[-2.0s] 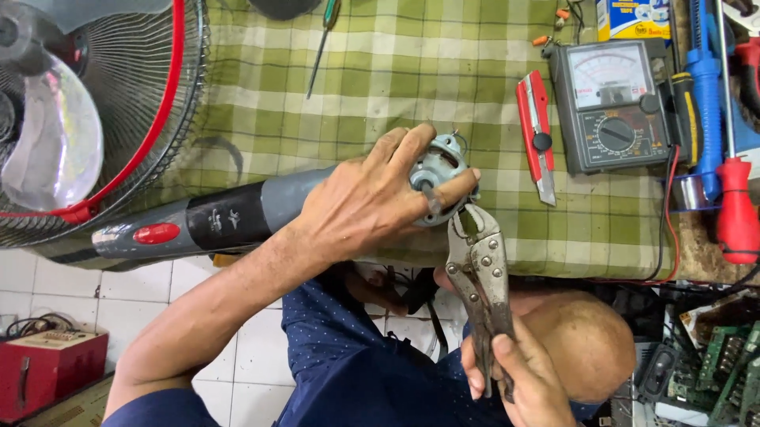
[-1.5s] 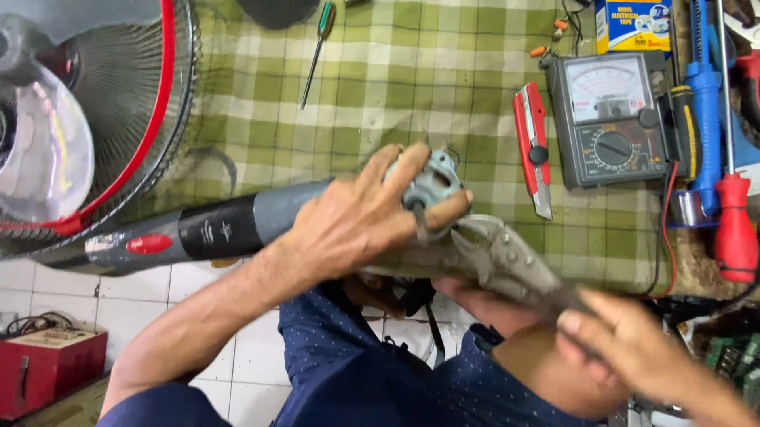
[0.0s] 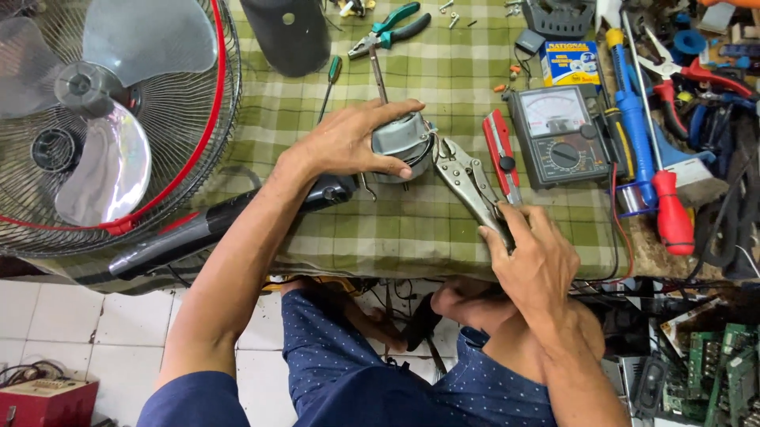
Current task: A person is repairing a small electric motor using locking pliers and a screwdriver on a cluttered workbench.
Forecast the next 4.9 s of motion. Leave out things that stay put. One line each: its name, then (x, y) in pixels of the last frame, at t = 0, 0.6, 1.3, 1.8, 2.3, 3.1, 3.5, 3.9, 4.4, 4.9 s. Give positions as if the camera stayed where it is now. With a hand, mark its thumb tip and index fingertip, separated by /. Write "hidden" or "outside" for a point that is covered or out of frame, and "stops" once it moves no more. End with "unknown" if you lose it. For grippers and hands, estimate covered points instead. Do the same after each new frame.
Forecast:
grey fan motor with attached stand column: (401, 145) (405, 146) (408, 141) (407, 139) (403, 131) (393, 121) (393, 128) stops
silver locking pliers: (473, 192) (475, 193) (482, 205) stops
yellow and black handled pliers: hidden hidden hidden hidden hidden hidden (720, 202) (741, 189) outside (681, 250)
left hand: (414, 181)/(420, 105) (415, 184)/(419, 110) (422, 173)/(416, 107) (424, 165)/(412, 107) (421, 155)/(410, 100) (412, 130)/(400, 92) (405, 101)/(395, 92) stops
right hand: (483, 233)/(500, 207) (484, 235)/(504, 210) (564, 210)/(571, 199) (724, 232)/(714, 213) (676, 244)/(700, 234) (696, 255)/(684, 228) (728, 247)/(725, 221) (739, 203)/(758, 190) outside (743, 237)/(737, 209)

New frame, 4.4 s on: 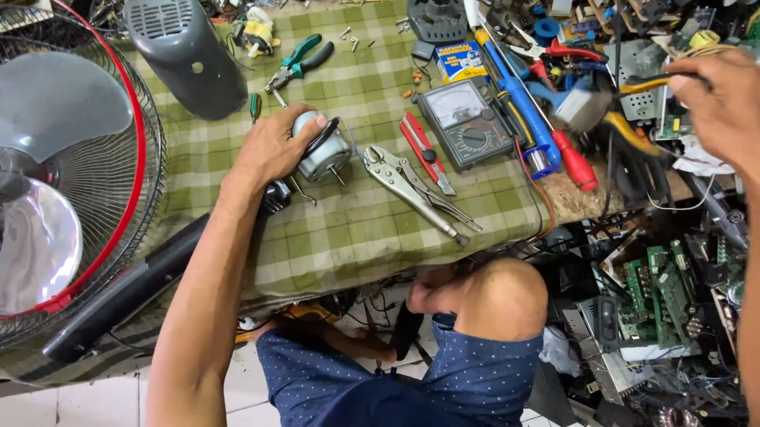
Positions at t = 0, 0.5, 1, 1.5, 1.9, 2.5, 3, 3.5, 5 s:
grey fan motor with attached stand column: (319, 146) (320, 147) (318, 145) (338, 166) (343, 177) (345, 182) (348, 185) (351, 185) (345, 175)
yellow and black handled pliers: (620, 109) (583, 192) (589, 192) (609, 192) (468, 182) (407, 169) (390, 174) (405, 174) (534, 119)
left hand: (323, 115)/(316, 114) (322, 116)/(314, 116) (317, 117)/(313, 112) (358, 196)/(345, 133) (369, 214)/(352, 152) (369, 221)/(355, 155) (369, 223)/(357, 158) (367, 224)/(356, 164) (364, 209)/(354, 149)
right hand: (676, 80)/(671, 66) (619, 168)/(610, 148) (591, 194)/(592, 178) (642, 223)/(617, 237) (455, 216)/(467, 207) (425, 153)/(438, 156) (414, 160)/(409, 134) (441, 154)/(457, 150) (373, 158)/(371, 177)

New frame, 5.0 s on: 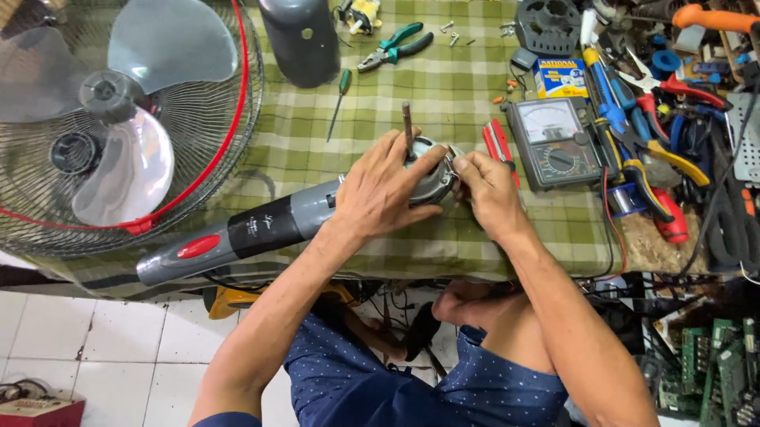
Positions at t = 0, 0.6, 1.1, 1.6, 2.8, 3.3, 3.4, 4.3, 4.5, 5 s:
grey fan motor with attached stand column: (427, 171) (422, 167) (417, 157) stops
left hand: (436, 209)/(445, 148) (433, 205)/(438, 139) (428, 189)/(426, 126) (419, 163)/(417, 131) (413, 154)/(410, 153) (417, 145)/(418, 140) (424, 146)/(424, 139) (432, 128)/(427, 125) stops
right hand: (458, 160)/(450, 178) (445, 179)/(449, 175) (449, 151)/(448, 154) (434, 161)/(448, 141) (455, 141)/(455, 134) (452, 138)/(444, 132) (453, 135)/(446, 130) (450, 137)/(444, 133) (445, 133)/(440, 133) (448, 125)/(468, 97)

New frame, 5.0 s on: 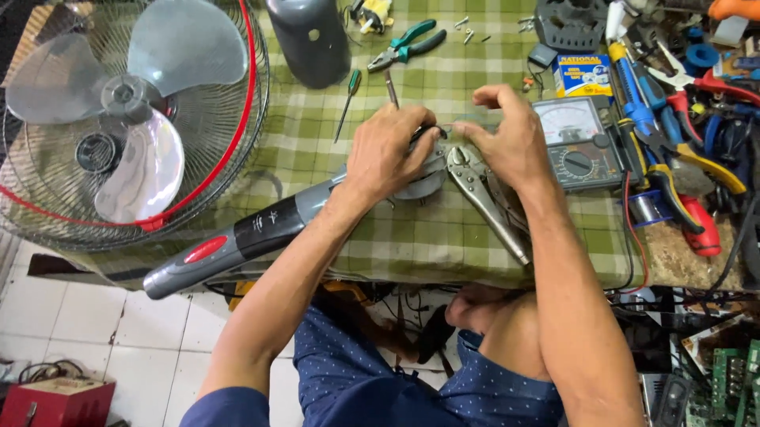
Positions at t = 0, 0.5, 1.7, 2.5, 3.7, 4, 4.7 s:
grey fan motor with attached stand column: (418, 166) (421, 166) (408, 181) (408, 182) (404, 180) (400, 180) (396, 181)
silver locking pliers: (487, 202) (487, 202) (487, 202) (487, 202) (488, 212) (485, 221) (476, 302)
left hand: (433, 132)/(434, 126) (434, 128)/(420, 129) (422, 166)/(418, 145) (423, 165)/(418, 144) (425, 188)/(403, 136) (407, 190)/(383, 146) (481, 286)/(498, 300)
right hand: (454, 128)/(476, 99) (456, 158)/(447, 137) (443, 165)/(442, 168) (491, 169)/(483, 166) (515, 255)/(521, 242) (464, 275)/(507, 254) (459, 364)/(473, 334)

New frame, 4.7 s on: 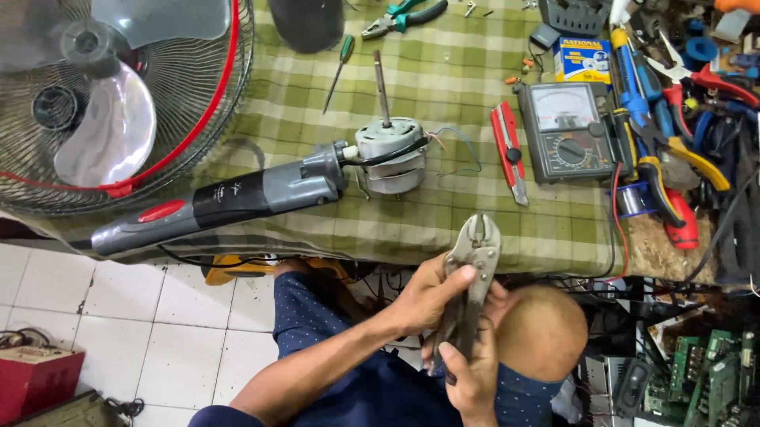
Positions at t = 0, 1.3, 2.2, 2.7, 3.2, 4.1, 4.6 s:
grey fan motor with attached stand column: (392, 155) (392, 155) (399, 160) (402, 175) (402, 181) (403, 189) (403, 188)
silver locking pliers: (468, 285) (452, 297) (448, 266) (442, 274) (450, 265) (448, 280) (449, 285)
left hand: (474, 269)/(489, 284) (457, 289)/(462, 294) (408, 148)/(403, 110) (417, 171)/(419, 139) (412, 180)/(422, 148) (414, 211)/(430, 162) (410, 210)/(432, 167)
right hand: (445, 345)/(459, 315) (421, 373)/(403, 337) (439, 362)/(417, 294) (441, 371)/(416, 287) (465, 327)/(422, 292) (463, 324)/(423, 302) (451, 331)/(424, 337)

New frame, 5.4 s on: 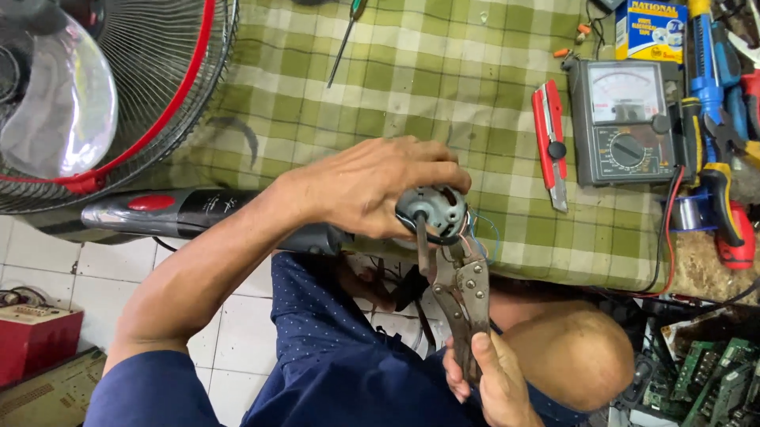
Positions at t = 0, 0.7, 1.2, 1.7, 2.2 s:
grey fan motor with attached stand column: (431, 211) (434, 206) (434, 227) (411, 158) (413, 137)
silver locking pliers: (464, 297) (524, 271) (513, 280) (566, 214) (641, 73)
left hand: (430, 234)/(458, 193) (430, 245)/(465, 183) (433, 261)/(465, 198) (421, 144)/(452, 114) (568, 104)/outside
right hand: (481, 334)/(450, 346) (553, 293)/(568, 329) (549, 321)/(532, 297) (696, 297)/(693, 244) (759, 44)/outside

